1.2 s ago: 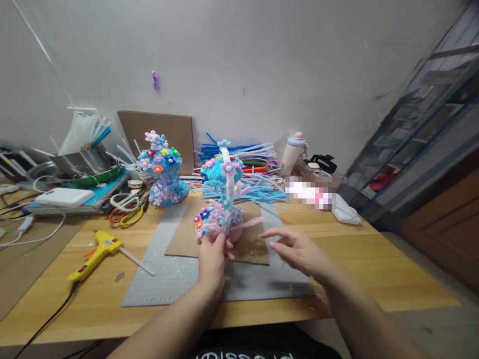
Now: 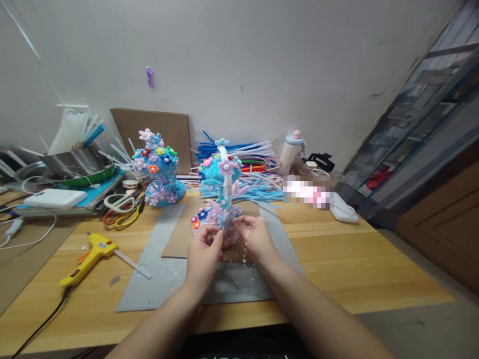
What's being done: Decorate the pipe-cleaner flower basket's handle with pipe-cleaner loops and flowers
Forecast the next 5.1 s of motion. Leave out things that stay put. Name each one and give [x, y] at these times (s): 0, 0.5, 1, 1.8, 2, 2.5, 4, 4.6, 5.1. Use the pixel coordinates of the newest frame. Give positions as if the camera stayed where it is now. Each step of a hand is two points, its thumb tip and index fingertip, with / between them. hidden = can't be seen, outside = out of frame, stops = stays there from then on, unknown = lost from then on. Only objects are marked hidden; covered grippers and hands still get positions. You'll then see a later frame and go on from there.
clear bead string: [245, 255] [240, 253] [236, 253] [233, 253] [240, 256] [258, 260] [228, 283] [176, 254] [166, 240]
left hand: [225, 231]/[221, 233] [222, 231]/[222, 230] [221, 214]/[215, 207] [225, 217]/[219, 210] [222, 216]/[216, 204] [218, 219]/[212, 207] [241, 284]/[241, 271] [161, 251]/[184, 227] [152, 229]/[159, 225]
right hand: [232, 218]/[232, 226] [231, 218]/[231, 224] [230, 219]/[230, 224] [226, 224]/[230, 226] [230, 223]/[233, 226] [242, 214]/[246, 219] [224, 244]/[217, 218] [186, 237]/[191, 203] [165, 231]/[173, 204]

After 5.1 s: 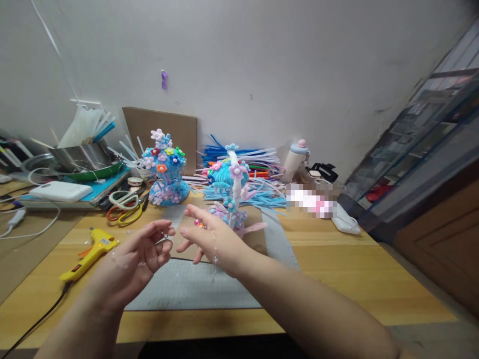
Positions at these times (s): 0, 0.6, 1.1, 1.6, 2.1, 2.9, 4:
clear bead string: [176, 239] [157, 246] [168, 216] [212, 201] [248, 194] [245, 201] [270, 195]
left hand: [162, 227]/[169, 223] [155, 225]/[162, 221] [149, 210]/[157, 208] [197, 248]/[216, 235] [224, 235]/[226, 222] [224, 193]/[224, 197] [234, 193]/[232, 194]
right hand: [177, 229]/[183, 204] [168, 247]/[185, 209] [175, 203]/[182, 184] [213, 183]/[197, 187] [255, 177]/[251, 174] [241, 189]/[226, 185] [291, 183]/[269, 174]

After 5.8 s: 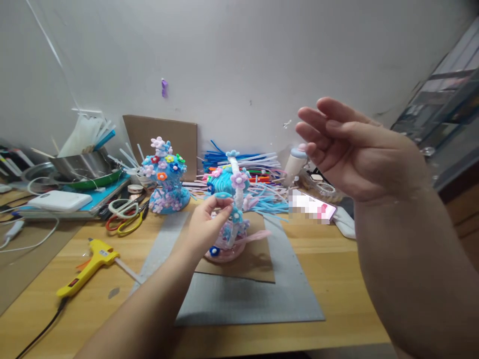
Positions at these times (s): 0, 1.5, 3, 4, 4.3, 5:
clear bead string: [290, 128] [288, 135] [320, 231] [292, 203] [285, 206] [270, 176]
left hand: [231, 205]/[231, 204] [239, 218]/[236, 213] [236, 208]/[236, 202] [236, 206]/[235, 201] [235, 207]/[236, 204] [234, 210]/[239, 206]
right hand: [326, 127]/[316, 106] [300, 151]/[295, 163] [320, 227]/[324, 243] [292, 192]/[294, 197] [283, 197]/[284, 200] [272, 160]/[266, 164]

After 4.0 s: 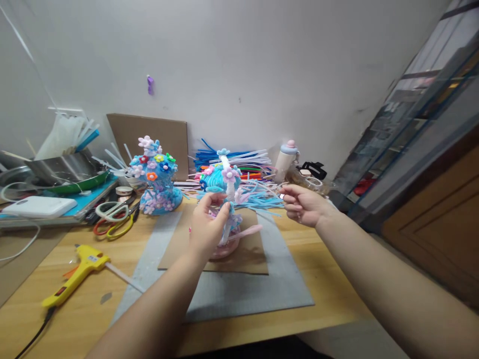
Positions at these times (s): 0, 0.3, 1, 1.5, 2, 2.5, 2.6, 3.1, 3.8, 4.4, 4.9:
clear bead string: [281, 197] [275, 201] [260, 172] [277, 191] [282, 204] [275, 187] [272, 180] [256, 165] [254, 170] [250, 183] [249, 216]
left hand: [228, 203]/[227, 199] [227, 204]/[228, 202] [227, 207]/[231, 203] [254, 247]/[266, 228] [258, 241]/[263, 216] [257, 234]/[260, 205] [259, 232]/[261, 204] [264, 259]/[277, 238] [226, 194]/[227, 177] [226, 180]/[225, 182] [217, 192]/[210, 201]
right hand: [281, 188]/[283, 192] [273, 193]/[274, 195] [261, 157]/[255, 161] [284, 179]/[279, 182] [289, 197]/[285, 197] [285, 173]/[279, 179] [278, 167]/[274, 172] [256, 150]/[250, 155] [248, 160]/[246, 177] [229, 173]/[230, 185] [248, 196]/[241, 186]

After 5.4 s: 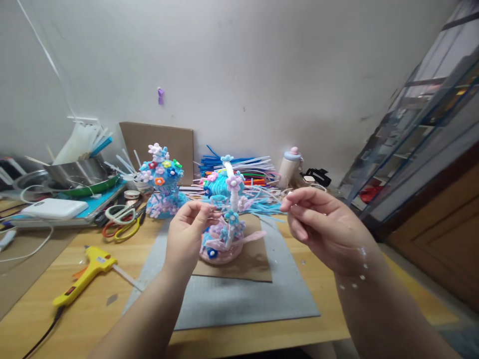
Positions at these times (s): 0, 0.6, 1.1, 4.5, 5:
clear bead string: [281, 204] [275, 245] [264, 249] hidden hidden
left hand: [211, 205]/[208, 210] [212, 206]/[210, 205] [209, 194]/[206, 190] unknown
right hand: [290, 208]/[289, 200] [291, 253]/[286, 249] [284, 259]/[274, 249] unknown

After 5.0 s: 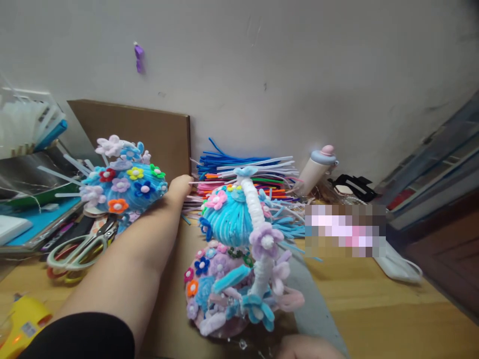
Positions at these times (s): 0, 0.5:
left hand: [197, 181]/[195, 175] [193, 159]/[195, 148]

